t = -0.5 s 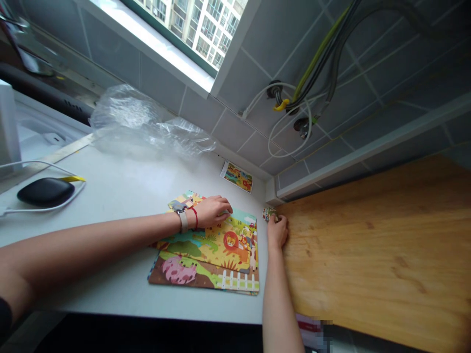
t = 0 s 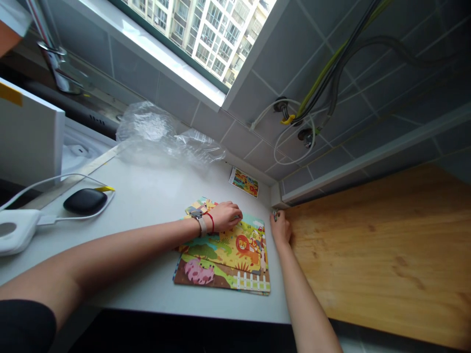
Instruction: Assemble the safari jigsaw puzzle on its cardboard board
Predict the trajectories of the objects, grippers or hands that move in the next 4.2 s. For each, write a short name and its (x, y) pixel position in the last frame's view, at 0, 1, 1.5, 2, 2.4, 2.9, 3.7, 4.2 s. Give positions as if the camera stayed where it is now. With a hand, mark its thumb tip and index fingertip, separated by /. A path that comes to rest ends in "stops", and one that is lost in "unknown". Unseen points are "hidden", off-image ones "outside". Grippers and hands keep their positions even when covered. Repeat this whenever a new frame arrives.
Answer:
stack of yellow lion jigsaw pieces: (247, 246) (247, 246) (247, 246) (247, 249) (246, 249) (242, 249) (247, 242) (254, 240)
right hand: (272, 215)/(275, 214) (256, 244)/(256, 235) (261, 237)/(265, 233) (254, 270)/(249, 248) (255, 272)/(250, 250) (241, 267)/(240, 247) (246, 252)/(251, 238) (253, 246)/(257, 244)

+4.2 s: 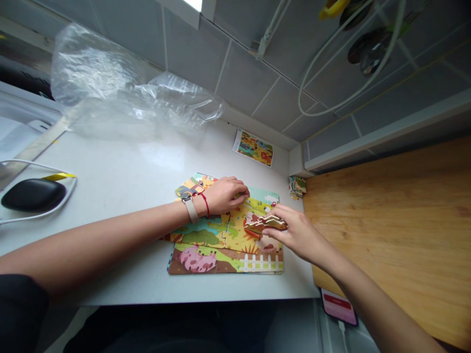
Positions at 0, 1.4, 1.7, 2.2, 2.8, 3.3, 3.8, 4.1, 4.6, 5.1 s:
stack of yellow lion jigsaw pieces: (263, 225) (262, 236) (270, 210) (259, 209) (247, 212) (241, 220) (226, 216) (223, 214) (236, 211) (242, 189)
left hand: (247, 196)/(247, 199) (247, 194)/(249, 194) (251, 203)/(248, 201) (238, 193)/(248, 195) (236, 192)/(249, 192) (236, 189)/(247, 193) (194, 214)/(196, 183) (177, 238)/(181, 202) (179, 238)/(182, 200) (173, 229)/(179, 197)
right hand: (263, 230)/(267, 229) (261, 248)/(264, 238) (270, 221)/(277, 217) (259, 214)/(260, 205) (244, 218)/(247, 203) (240, 225)/(243, 212) (221, 227)/(219, 198) (221, 228)/(224, 204) (233, 224)/(235, 209) (242, 200)/(237, 192)

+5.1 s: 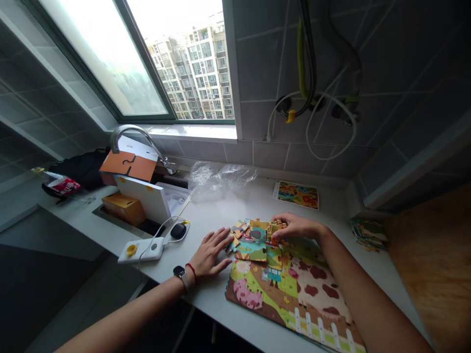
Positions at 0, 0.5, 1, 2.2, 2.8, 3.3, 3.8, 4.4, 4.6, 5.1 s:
stack of yellow lion jigsaw pieces: (276, 231) (278, 230) (282, 222) (268, 220) (274, 211) stops
bunch of teal and orange jigsaw pieces: (250, 238) (250, 238) (257, 224) hidden hidden hidden (250, 246) (238, 237) (232, 229) (230, 240)
left hand: (229, 263)/(234, 238) (229, 256)/(235, 236) (262, 212)/(263, 205) (261, 225)/(268, 215) (260, 222)/(264, 205) (260, 224)/(265, 208) (260, 224)/(264, 208) (232, 243)/(245, 222) (230, 237)/(238, 219) (225, 251)/(237, 232)
right hand: (273, 240)/(273, 235) (275, 233)/(272, 229) (280, 225)/(276, 217) (265, 226)/(265, 219) (270, 213)/(271, 210) (270, 216)/(270, 210) (267, 217)/(270, 214) stops

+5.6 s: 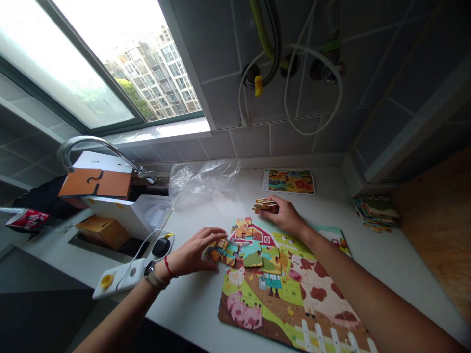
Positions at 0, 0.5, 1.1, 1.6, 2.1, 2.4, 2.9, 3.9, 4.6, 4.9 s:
bunch of teal and orange jigsaw pieces: (222, 251) (225, 252) (229, 255) (243, 253) (256, 259) (256, 255) (244, 230) (275, 258) (271, 254) (258, 212)
left hand: (218, 266)/(228, 238) (223, 263)/(234, 237) (220, 263)/(240, 240) (235, 263)/(248, 234) (253, 271)/(265, 238) (251, 269)/(263, 239) (243, 239)/(248, 216) (265, 270)/(276, 239) (267, 266)/(276, 234) (260, 223)/(262, 199)

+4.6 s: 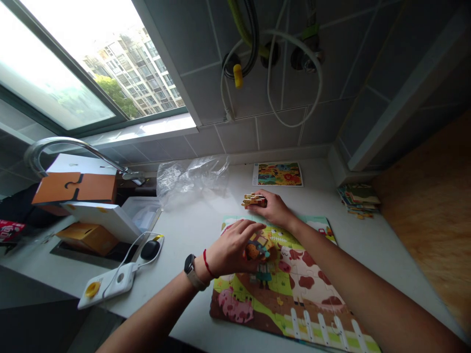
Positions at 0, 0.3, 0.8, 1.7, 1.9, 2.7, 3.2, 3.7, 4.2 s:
stack of yellow lion jigsaw pieces: (254, 201) (259, 200) (255, 204) (261, 183) (263, 182) (261, 192) (260, 194) stops
bunch of teal and orange jigsaw pieces: (259, 248) (245, 207) (250, 205) (261, 183) (263, 182) (261, 192) (260, 194) stops
left hand: (257, 260)/(265, 228) (248, 218)/(249, 193) (252, 212)/(256, 194) (251, 225)/(247, 199) (248, 232)/(247, 214) (259, 202)/(254, 175) (255, 203)/(252, 178) (258, 212)/(257, 179) (259, 207)/(255, 177)
right hand: (247, 208)/(251, 201) (251, 208)/(251, 199) (254, 217)/(249, 191) (255, 185)/(259, 179) (256, 185)/(260, 179) (258, 203)/(257, 186) (263, 211)/(255, 188) (267, 208)/(258, 198) (261, 207)/(253, 193)

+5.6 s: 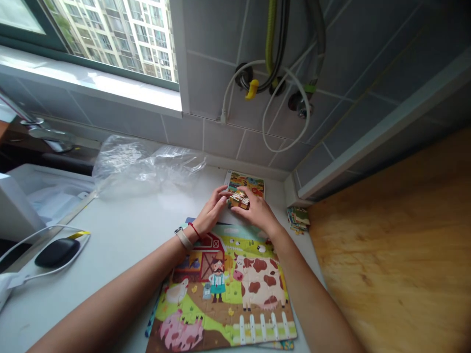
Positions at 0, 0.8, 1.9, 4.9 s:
stack of yellow lion jigsaw pieces: (239, 200) (305, 210) (298, 211) (297, 196)
bunch of teal and orange jigsaw pieces: (239, 200) (305, 210) (298, 211) (297, 196)
left hand: (224, 196)/(227, 188) (228, 199)/(233, 199) stops
right hand: (233, 209)/(236, 190) (297, 208)/(309, 207) (292, 211)/(295, 209) (259, 252)/(244, 244)

